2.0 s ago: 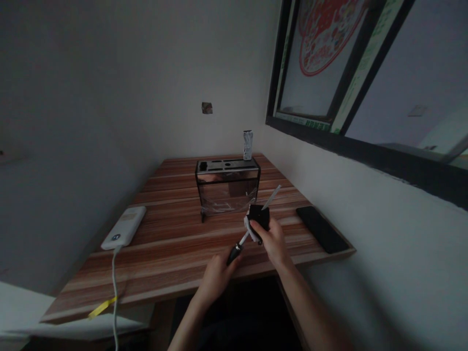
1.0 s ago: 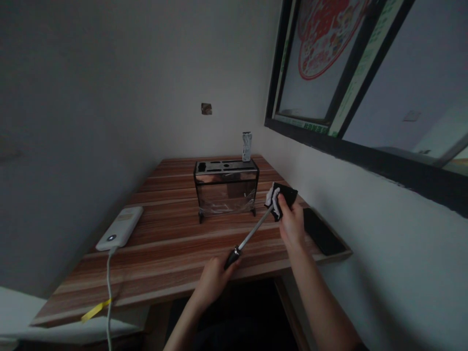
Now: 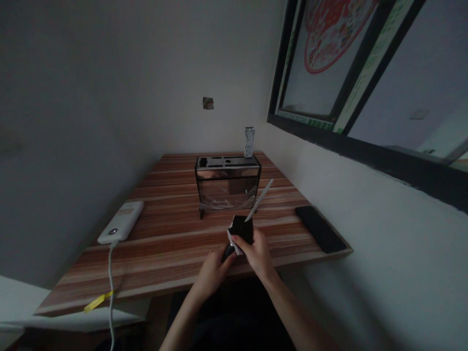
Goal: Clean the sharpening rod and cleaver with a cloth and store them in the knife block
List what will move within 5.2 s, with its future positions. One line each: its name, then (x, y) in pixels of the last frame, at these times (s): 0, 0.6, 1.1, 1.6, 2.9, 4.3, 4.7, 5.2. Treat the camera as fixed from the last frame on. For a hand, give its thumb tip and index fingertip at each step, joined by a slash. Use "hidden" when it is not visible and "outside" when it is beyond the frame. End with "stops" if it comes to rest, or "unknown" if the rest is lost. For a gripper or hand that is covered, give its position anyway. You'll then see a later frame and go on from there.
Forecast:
sharpening rod with black handle: (249, 216) (249, 230) (253, 232) (252, 230) (240, 241) (241, 233) (251, 216) (241, 237)
black and white cloth: (241, 230) (265, 212) (288, 195) (280, 200) (252, 226) (254, 217) (242, 231) (253, 221)
right hand: (233, 235)/(234, 228) (256, 216)/(256, 213) (282, 194)/(280, 193) (274, 198)/(272, 198) (246, 227)/(247, 223) (248, 218)/(245, 218) (233, 237)/(236, 226) (246, 223)/(247, 219)

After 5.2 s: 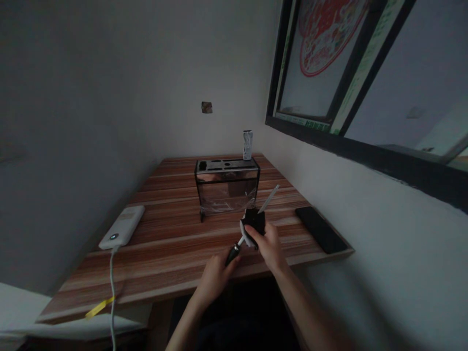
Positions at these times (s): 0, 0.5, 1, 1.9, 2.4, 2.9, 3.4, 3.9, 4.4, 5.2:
sharpening rod with black handle: (241, 240) (250, 234) (251, 234) (250, 219) (241, 244) (254, 236) (251, 235) (223, 216) (179, 164) (185, 110)
black and white cloth: (253, 223) (279, 199) (284, 195) (241, 233) (254, 226) (283, 205) (324, 194) (273, 224) (271, 229) (271, 229)
left hand: (238, 256)/(240, 258) (239, 258)/(241, 259) (239, 258)/(240, 263) (236, 258)/(238, 258) (239, 257)/(240, 259) (240, 259)/(243, 257) (239, 262)/(241, 257) (221, 248)/(219, 246) (172, 190)/(170, 194) (166, 79)/(163, 81)
right hand: (246, 226)/(247, 221) (273, 197)/(271, 198) (281, 192)/(277, 192) (232, 241)/(235, 229) (247, 229)/(246, 223) (276, 205)/(274, 202) (321, 189)/(320, 185) (280, 218)/(277, 208) (281, 218)/(277, 219) (256, 192)/(261, 182)

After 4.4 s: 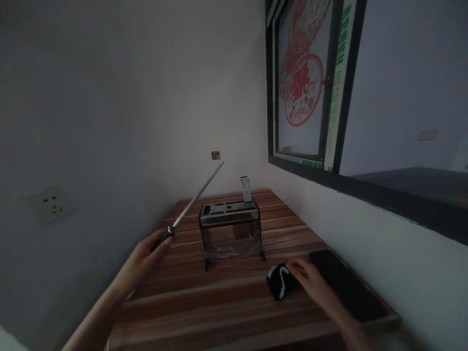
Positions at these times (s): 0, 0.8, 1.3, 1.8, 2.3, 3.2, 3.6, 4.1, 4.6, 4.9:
sharpening rod with black handle: (183, 214) (191, 169) (214, 167) (216, 165) (220, 167) (227, 199) (227, 203) stops
left hand: (174, 239)/(174, 242) (178, 152)/(176, 153) (206, 143)/(205, 145) (208, 142)/(209, 145) (215, 147)/(214, 150) (225, 184)/(222, 187) (226, 194)/(223, 198) (228, 197)/(225, 201) stops
right hand: (288, 265)/(287, 266) (260, 234)/(265, 222) (260, 237)/(264, 226) (261, 236)/(265, 226) stops

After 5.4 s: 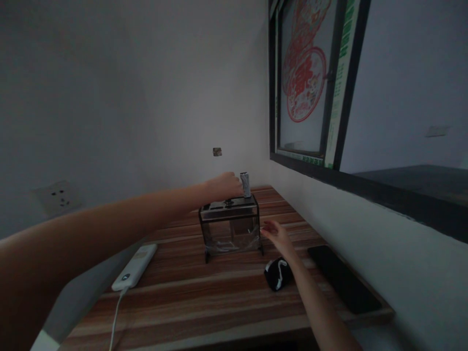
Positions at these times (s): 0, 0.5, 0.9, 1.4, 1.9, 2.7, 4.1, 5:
steel cleaver with pale handle: (246, 192) (246, 192) (246, 192) (246, 192) (244, 197) (245, 200) (269, 163) (322, 268)
left hand: (235, 192)/(236, 196) (205, 211)/(210, 214) (194, 227)/(195, 222) (204, 233)/(204, 222) (204, 232)/(206, 223) (205, 232)/(207, 223) (204, 232)/(206, 223) (282, 288)/(277, 267)
right hand: (262, 230)/(265, 224) (266, 225)/(268, 220) (263, 193)/(259, 190) (247, 195)/(238, 201) (244, 193)/(244, 200) (244, 192)/(248, 196) (279, 196)/(289, 205) (322, 318)/(321, 339)

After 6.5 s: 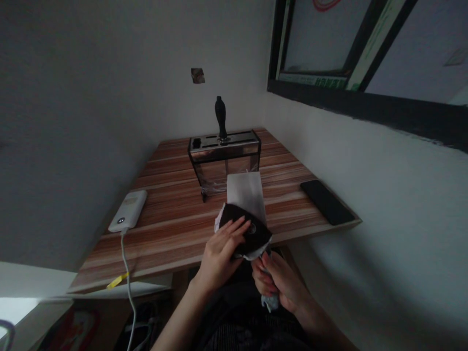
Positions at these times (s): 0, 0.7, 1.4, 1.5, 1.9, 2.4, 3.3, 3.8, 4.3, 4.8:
black and white cloth: (245, 230) (247, 241) (242, 229) (238, 222) (224, 189) (228, 196) (243, 228) (239, 214) (223, 183) (224, 189)
steel cleaver with pale handle: (249, 203) (240, 212) (232, 203) (228, 199) (241, 228) (242, 227) (236, 202) (235, 194) (238, 225) (240, 227)
left hand: (242, 250)/(249, 242) (240, 261)/(263, 246) (238, 255)/(261, 230) (236, 246)/(256, 220) (232, 206)/(239, 182) (236, 213)/(244, 190) (246, 253)/(263, 232) (246, 237)/(256, 213) (230, 200)/(236, 178) (233, 206)/(240, 185)
right hand: (264, 254)/(262, 271) (266, 254)/(263, 260) (262, 245)/(256, 261) (260, 248)/(257, 264) (250, 254)/(255, 261) (249, 245)/(261, 262) (260, 237)/(259, 253) (254, 245)/(259, 262) (250, 253)/(259, 270) (248, 254)/(253, 266)

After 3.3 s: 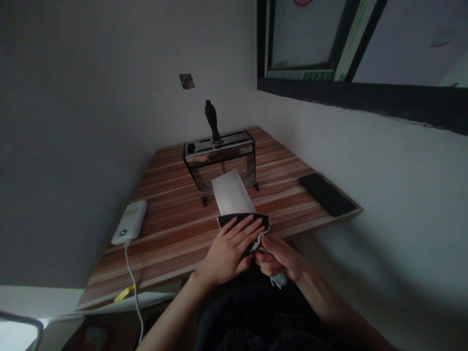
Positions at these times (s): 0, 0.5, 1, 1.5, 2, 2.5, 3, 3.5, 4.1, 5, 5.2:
black and white cloth: (244, 228) (239, 215) (220, 186) (222, 192) (239, 215) (242, 222) (237, 214) (223, 197) (206, 169) (245, 218) (244, 219)
steel cleaver with pale handle: (235, 203) (233, 195) (239, 225) (241, 227) (232, 195) (228, 198) (219, 193) (214, 182) (232, 205) (227, 194) (227, 193)
left hand: (250, 253)/(265, 230) (249, 237)/(256, 212) (229, 201)/(233, 179) (232, 207)/(238, 185) (247, 236)/(257, 212) (250, 246)/(262, 222) (246, 235)/(256, 212) (233, 213)/(241, 192) (219, 184)/(222, 162) (255, 238)/(262, 215) (253, 237)/(261, 216)
right hand: (261, 235)/(262, 251) (257, 244)/(264, 261) (253, 253)/(264, 269) (252, 254)/(258, 265) (255, 249)/(264, 263) (252, 241)/(261, 245) (249, 228)/(259, 232) (248, 227)/(258, 231) (251, 231)/(259, 234) (252, 228)/(262, 232) (252, 228)/(262, 231)

